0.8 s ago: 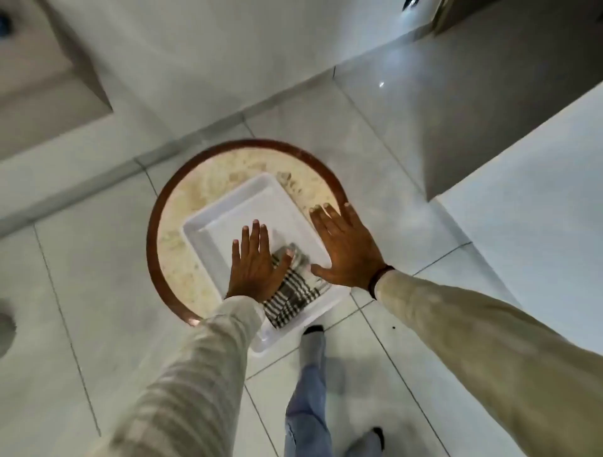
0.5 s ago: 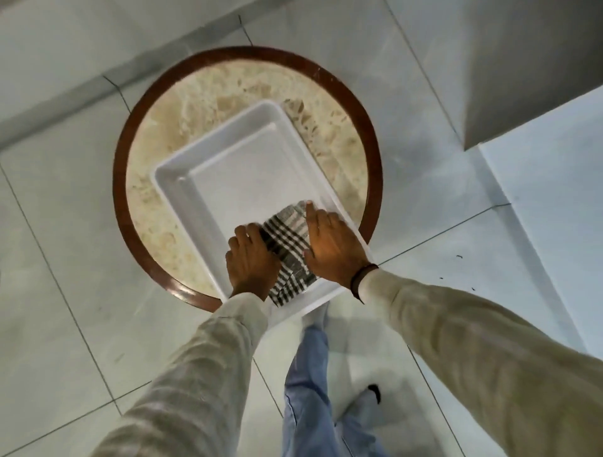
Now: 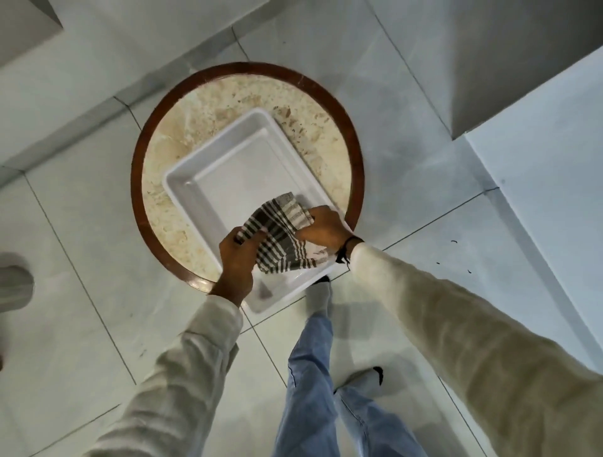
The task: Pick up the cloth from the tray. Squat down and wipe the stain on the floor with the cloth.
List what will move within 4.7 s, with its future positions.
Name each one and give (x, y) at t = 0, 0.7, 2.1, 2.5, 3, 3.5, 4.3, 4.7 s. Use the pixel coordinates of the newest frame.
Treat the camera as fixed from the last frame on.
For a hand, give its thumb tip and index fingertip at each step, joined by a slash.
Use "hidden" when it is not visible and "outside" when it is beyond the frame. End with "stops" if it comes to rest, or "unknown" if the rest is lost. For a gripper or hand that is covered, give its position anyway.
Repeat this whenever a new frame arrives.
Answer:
black and white checkered cloth: (281, 236) (494, 337) (411, 297) (411, 300) (424, 299) (428, 302) (443, 304) (454, 303)
left hand: (267, 235)/(261, 233) (491, 308)/(491, 309) (392, 261)/(402, 250) (392, 261)/(403, 250) (394, 263)/(404, 251) (408, 268)/(415, 253) stops
right hand: (298, 237)/(298, 231) (509, 347)/(516, 349) (399, 298)/(410, 286) (397, 297)/(412, 288) (415, 293)/(430, 287) (421, 293)/(436, 290) (437, 296)/(451, 293) (448, 295)/(463, 293)

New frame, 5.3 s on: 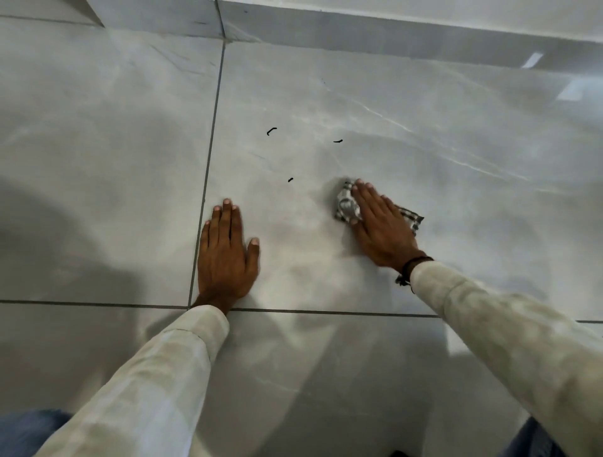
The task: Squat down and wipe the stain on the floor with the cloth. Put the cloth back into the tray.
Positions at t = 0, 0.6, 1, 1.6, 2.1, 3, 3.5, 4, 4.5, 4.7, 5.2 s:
black and white checkered cloth: (375, 211) (321, 176) (316, 179) (339, 166) (317, 145) (320, 186) (322, 260) (343, 246) (326, 253) (264, 275) hidden
left hand: (251, 239)/(230, 206) (242, 233)/(226, 198) (243, 233)/(225, 199) (244, 233)/(225, 199) (244, 234)/(225, 200) (243, 234)/(227, 200) (238, 236)/(223, 206) (316, 256)/(297, 258) (283, 264)/(271, 259) (181, 320)/(131, 279) unknown
right hand: (354, 218)/(356, 189) (298, 183)/(301, 152) (294, 189)/(295, 158) (318, 176)/(320, 149) (297, 157)/(295, 129) (303, 198)/(297, 172) (300, 261)/(303, 231) (365, 195)/(358, 214) (342, 234)/(341, 221) (308, 244)/(298, 209) unknown

